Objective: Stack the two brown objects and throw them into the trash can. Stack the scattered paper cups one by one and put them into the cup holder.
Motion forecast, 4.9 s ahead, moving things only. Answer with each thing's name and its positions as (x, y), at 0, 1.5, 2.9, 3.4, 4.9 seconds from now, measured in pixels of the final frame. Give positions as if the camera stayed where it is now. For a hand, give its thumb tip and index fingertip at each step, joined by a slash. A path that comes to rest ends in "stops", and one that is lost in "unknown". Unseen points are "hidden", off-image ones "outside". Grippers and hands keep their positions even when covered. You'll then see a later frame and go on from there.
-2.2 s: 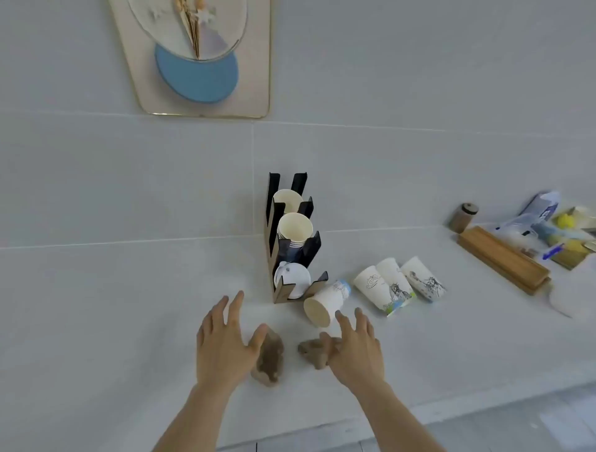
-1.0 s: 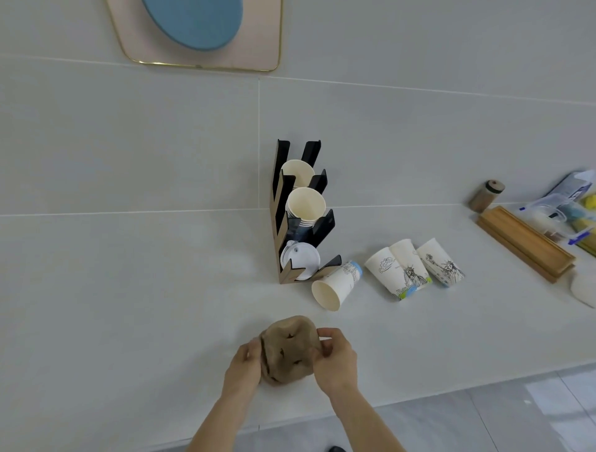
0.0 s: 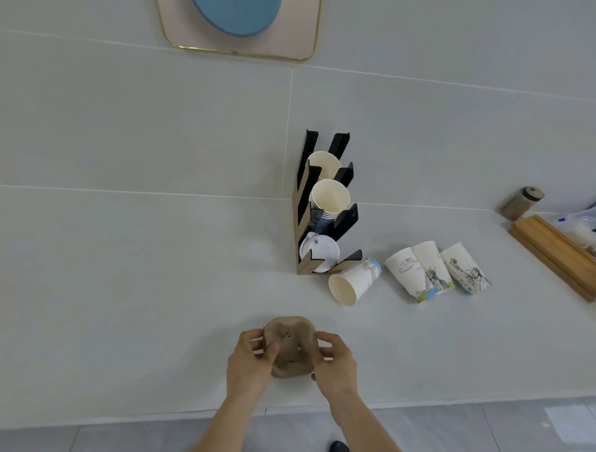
white paper cup with blue base: (355, 281) (355, 281) (355, 281) (360, 287) (383, 288)
white printed paper cup: (409, 274) (409, 274) (409, 274) (409, 274) (431, 250)
left hand: (277, 344)/(265, 333) outside (345, 295)/(328, 269) (361, 299)/(348, 274) (409, 307)/(382, 271)
right hand: (316, 351)/(313, 335) outside (372, 293)/(383, 278) (380, 302)/(358, 260) (420, 266)/(435, 246)

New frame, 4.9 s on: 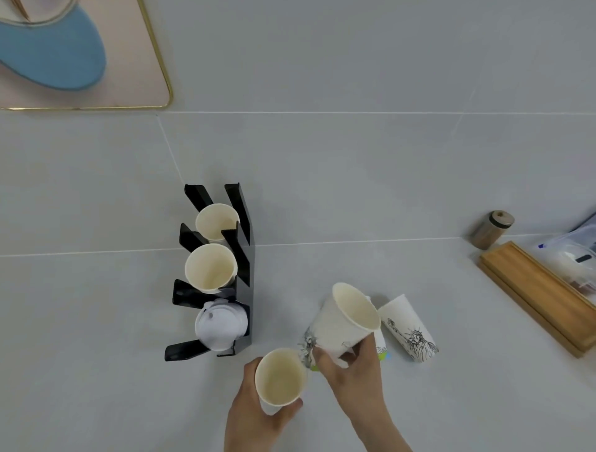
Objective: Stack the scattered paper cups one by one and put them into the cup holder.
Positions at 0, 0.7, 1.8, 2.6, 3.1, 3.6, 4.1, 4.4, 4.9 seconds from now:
white paper cup with blue base: (280, 379) (284, 377) (284, 370) (297, 364) (298, 366) (296, 362) (305, 362) (306, 361) (333, 313)
white printed paper cup: (339, 325) (284, 371) (285, 365) (298, 361) (299, 361) (297, 360) (307, 360) (307, 359) (335, 308)
white printed paper cup: (379, 340) (379, 340) (305, 338) (297, 359) (301, 359) (299, 358) (308, 358) (308, 358) (336, 304)
white printed paper cup: (409, 328) (409, 328) (409, 328) (409, 328) (378, 341) (336, 325) (309, 356) (309, 357) (338, 301)
left hand: (303, 410)/(272, 361) (298, 407)/(270, 351) (313, 395)/(279, 343) (309, 392)/(284, 339) (314, 389)/(286, 339) (319, 387)/(289, 337) (318, 391)/(293, 337) (312, 391)/(293, 348) (344, 333)/(320, 291)
right hand: (311, 357)/(338, 324) (279, 400)/(292, 346) (289, 380)/(312, 330) (286, 390)/(312, 332) (373, 363)/(401, 330) (311, 361)/(338, 311) (298, 389)/(323, 329) (299, 390)/(319, 333) (327, 330)/(346, 280)

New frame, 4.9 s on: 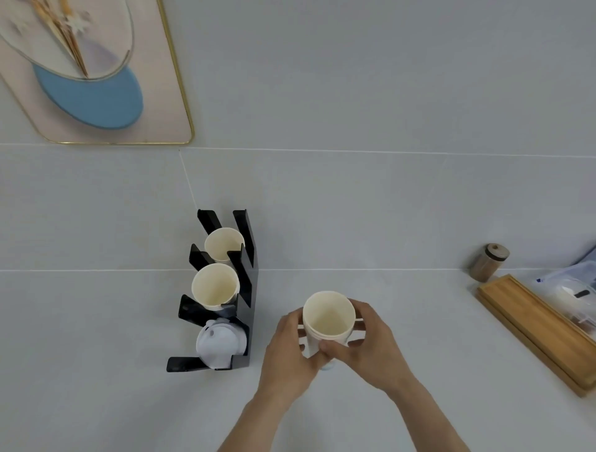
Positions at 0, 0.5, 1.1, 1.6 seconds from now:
white paper cup with blue base: (327, 334) (266, 213) (213, 226) (218, 240)
white printed paper cup: (328, 328) (267, 204) (213, 222) (218, 239)
white printed paper cup: (328, 323) (267, 196) (213, 218) (218, 237)
white printed paper cup: (329, 319) (259, 180) (196, 204) (202, 226)
left hand: (336, 352)/(314, 311) (274, 212)/(248, 182) (215, 241)/(198, 214) (214, 246)/(205, 227)
right hand: (319, 347)/(339, 302) (266, 188)/(285, 172) (213, 223)/(231, 206) (220, 246)/(232, 242)

